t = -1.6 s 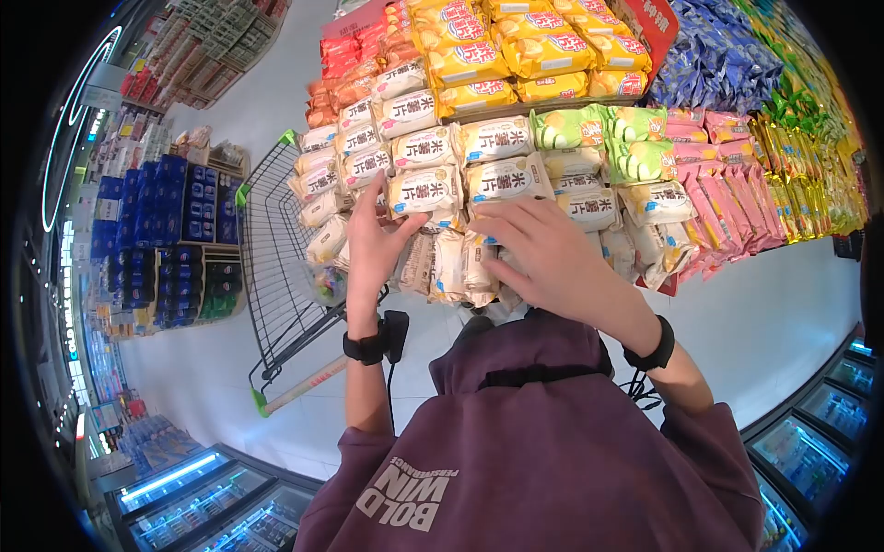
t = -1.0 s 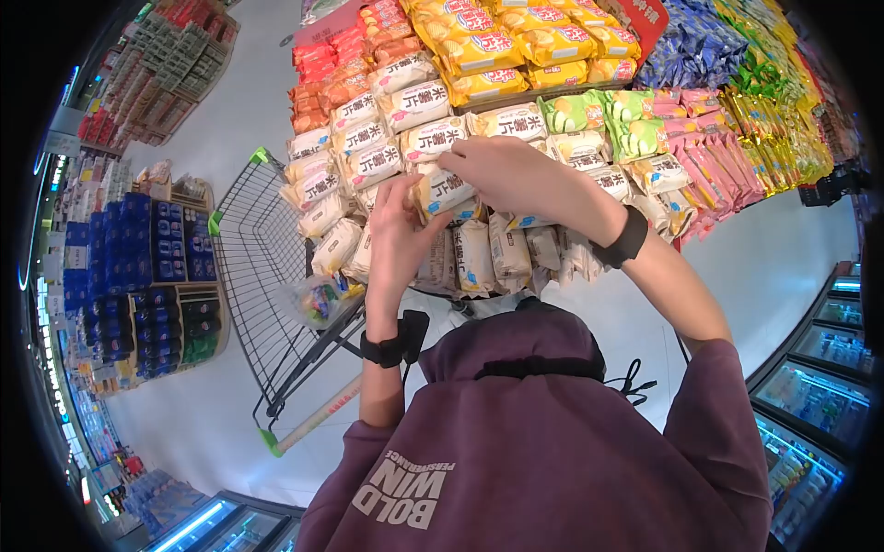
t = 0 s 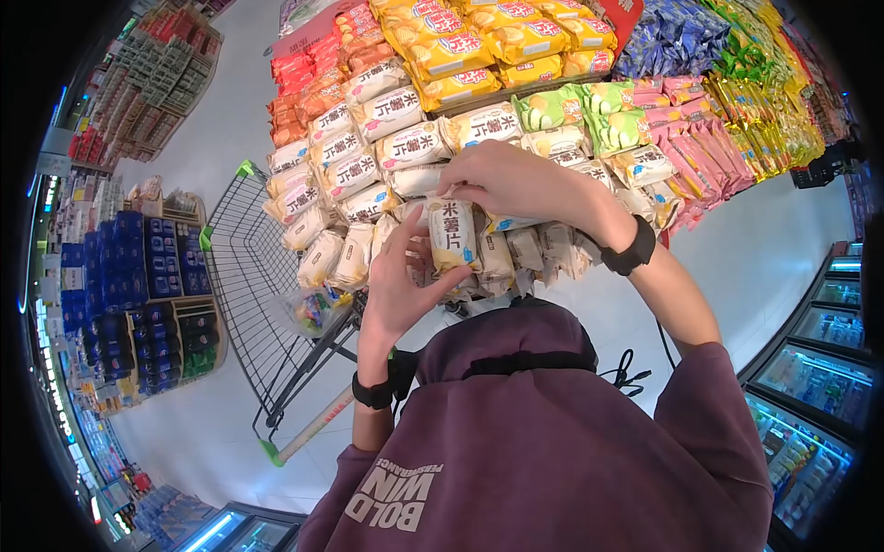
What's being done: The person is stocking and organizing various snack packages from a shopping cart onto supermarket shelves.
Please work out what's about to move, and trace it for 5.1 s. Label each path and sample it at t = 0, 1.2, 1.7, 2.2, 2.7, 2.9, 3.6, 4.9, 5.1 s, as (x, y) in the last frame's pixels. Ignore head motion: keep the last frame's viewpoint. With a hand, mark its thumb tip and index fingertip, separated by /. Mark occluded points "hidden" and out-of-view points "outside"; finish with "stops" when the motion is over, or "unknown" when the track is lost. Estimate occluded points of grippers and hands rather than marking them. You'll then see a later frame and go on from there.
left hand: (465, 270)/(422, 204) (452, 220)/(439, 204) (469, 285)/(447, 226) (465, 275)/(446, 226) (471, 274)/(447, 221) (485, 274)/(441, 216) (490, 254)/(445, 203) (611, 239)/(598, 201) (608, 245)/(603, 212)
right hand: (459, 194)/(449, 191) (566, 139)/(549, 122) (488, 270)/(471, 213) (478, 286)/(461, 223) (480, 300)/(462, 228) (484, 298)/(465, 226) (508, 283)/(497, 206) (605, 204)/(583, 176) (606, 218)/(584, 194)

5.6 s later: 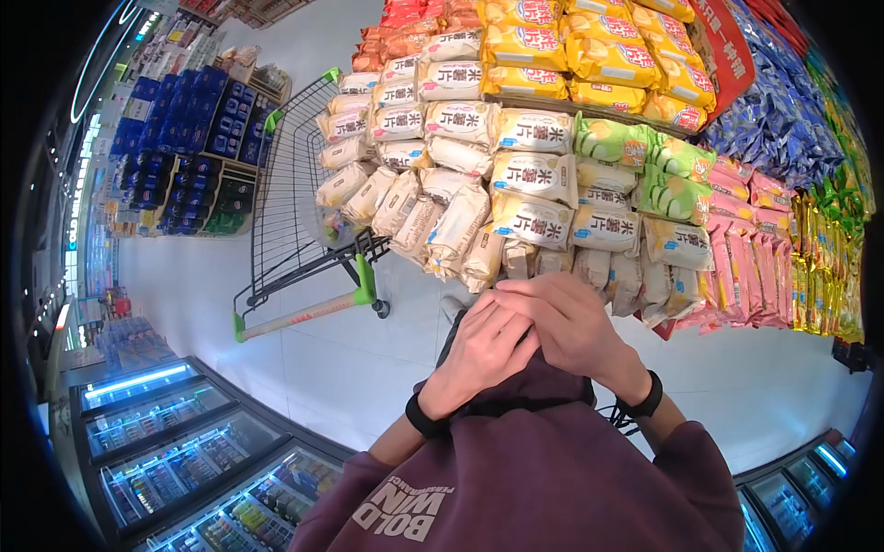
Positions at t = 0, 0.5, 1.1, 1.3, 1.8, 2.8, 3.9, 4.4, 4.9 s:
left hand: (532, 330)/(533, 314) (363, 358)/(356, 351) (338, 364)/(332, 362) (362, 348)/(356, 343) (426, 276)/(417, 261) (428, 281)/(426, 264) (437, 291)/(425, 273) (452, 276)/(415, 234) (447, 267)/(433, 233)
right hand: (530, 316)/(507, 296) (350, 363)/(322, 350) (332, 353)/(320, 341) (359, 311)/(356, 302) (484, 174)/(468, 168) (485, 181)/(471, 177) (484, 179)/(469, 175) (474, 196)/(457, 190) (468, 205)/(449, 196)

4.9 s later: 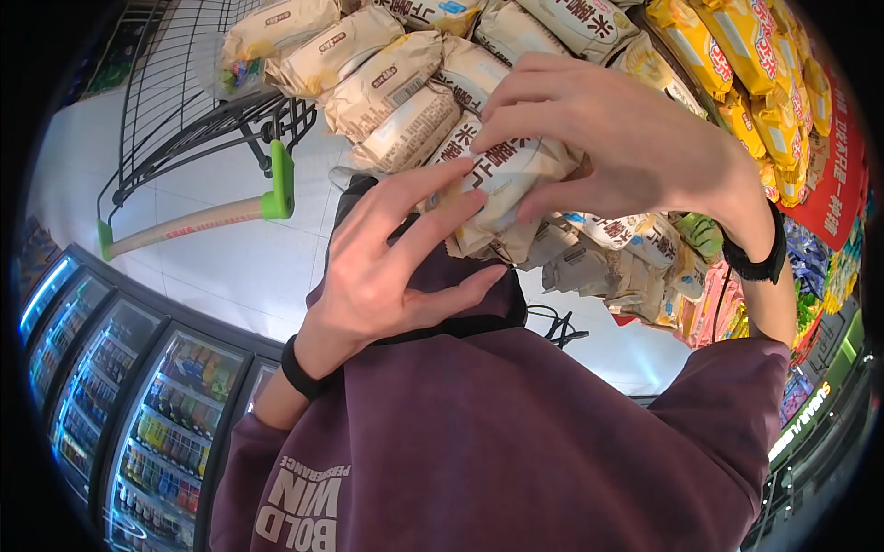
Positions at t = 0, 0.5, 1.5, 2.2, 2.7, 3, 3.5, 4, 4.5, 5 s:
white rice chip packet: (508, 186) (512, 175) (534, 165) stops
blue sachima snack packet: hidden hidden hidden hidden hidden hidden hidden hidden (102, 165) (104, 242)
left hand: (476, 246)/(486, 195) (469, 231)/(486, 203) (249, 258)/(238, 247) (183, 232)/(182, 217) (129, 154)/(149, 131) (169, 84)/(170, 77) (168, 85)/(170, 73) (114, 121)/(118, 105) (92, 185)/(98, 159) (95, 257)/(87, 213)
right hand: (543, 154)/(518, 124) (555, 160)/(528, 112) (263, 288)/(221, 252) (157, 251)/(167, 239) (180, 68)/(180, 65) (240, 63)/(238, 57) (259, 67)/(262, 69) (214, 73)/(223, 60) (103, 169)/(117, 139) (111, 257)/(120, 206)

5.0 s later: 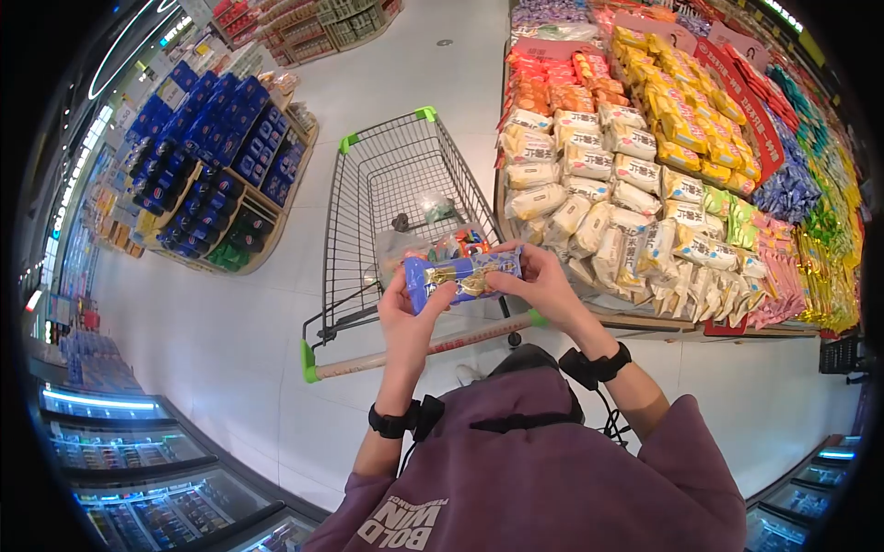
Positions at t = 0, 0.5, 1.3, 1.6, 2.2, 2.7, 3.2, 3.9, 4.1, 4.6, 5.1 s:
blue sachima snack packet: (463, 277) (654, 250) (732, 269) (717, 284) (669, 352) (680, 360) (683, 384) (745, 321) (762, 307) (787, 304) (800, 301)
left hand: (450, 285)/(431, 261) (649, 254)/(621, 225) (732, 281)/(708, 243) (723, 308)/(695, 255) (675, 377)/(634, 337) (676, 376)/(648, 341) (682, 406)/(666, 366) (741, 334)/(717, 305) (765, 310)/(742, 286) (788, 310)/(779, 296) (797, 314)/(786, 292)
right hand: (489, 277)/(488, 257) (682, 256)/(671, 228) (749, 285)/(741, 249) (738, 293)/(727, 252) (679, 373)/(696, 303) (689, 381)/(710, 327) (693, 396)/(715, 350) (749, 330)/(771, 300) (763, 321)/(774, 294) (791, 314)/(790, 287) (813, 297)/(804, 278)

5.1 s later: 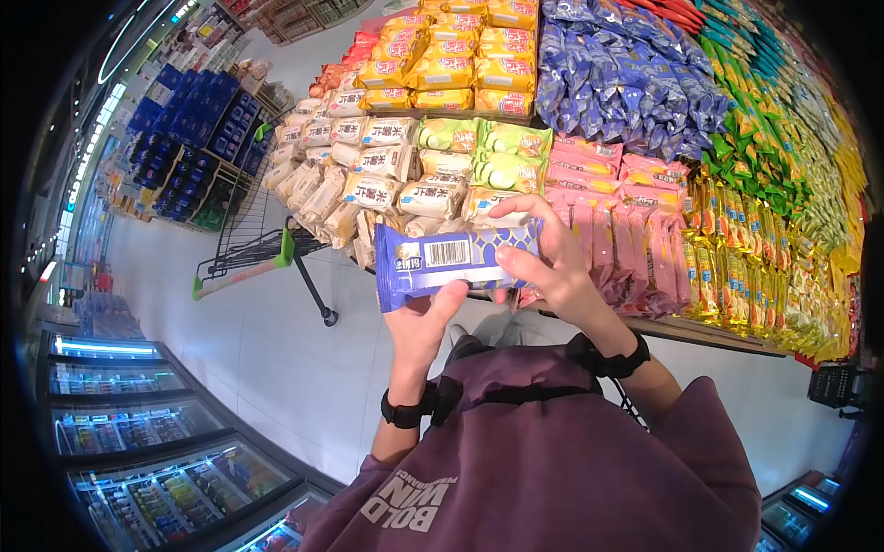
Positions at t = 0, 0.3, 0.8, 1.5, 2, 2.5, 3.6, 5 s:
blue sachima snack packet: (459, 259) (458, 265) (432, 267) (433, 267) (462, 296) (399, 342) (464, 449) (662, 237)
left hand: (458, 284)/(428, 242) (475, 296)/(438, 235) (427, 276)/(409, 240) (442, 267)/(419, 243) (482, 317)/(458, 264) (403, 359)/(367, 304) (478, 457)/(431, 432) (675, 258)/(636, 204)
right hand: (497, 256)/(494, 217) (500, 256)/(491, 227) (465, 295)/(466, 245) (460, 299)/(466, 254) (459, 324)/(461, 272) (437, 361)/(425, 332) (494, 465)/(480, 428) (688, 238)/(680, 206)

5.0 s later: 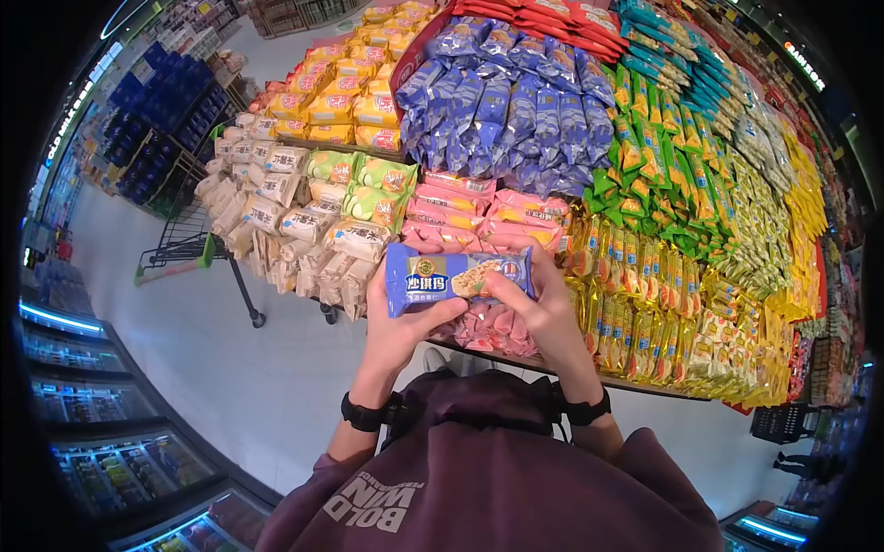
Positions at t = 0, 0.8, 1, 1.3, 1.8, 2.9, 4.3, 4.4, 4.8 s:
blue sachima snack packet: (459, 277) (422, 263) (408, 260) (396, 266) (395, 278) (379, 270) (382, 296) (378, 285) (396, 266)
left hand: (466, 300)/(435, 244) (398, 287)/(384, 244) (376, 270)/(370, 237) (366, 281)/(359, 248) (405, 307)/(372, 251) (357, 289)/(331, 247) (382, 316)/(358, 268) (391, 312)/(365, 263) (409, 308)/(376, 263)
right hand: (488, 280)/(496, 246) (434, 286)/(451, 235) (431, 273)/(457, 224) (429, 265)/(445, 226) (448, 263)/(445, 243) (400, 296)/(413, 251) (405, 329)/(415, 273) (406, 318)/(416, 266) (419, 298)/(419, 266)

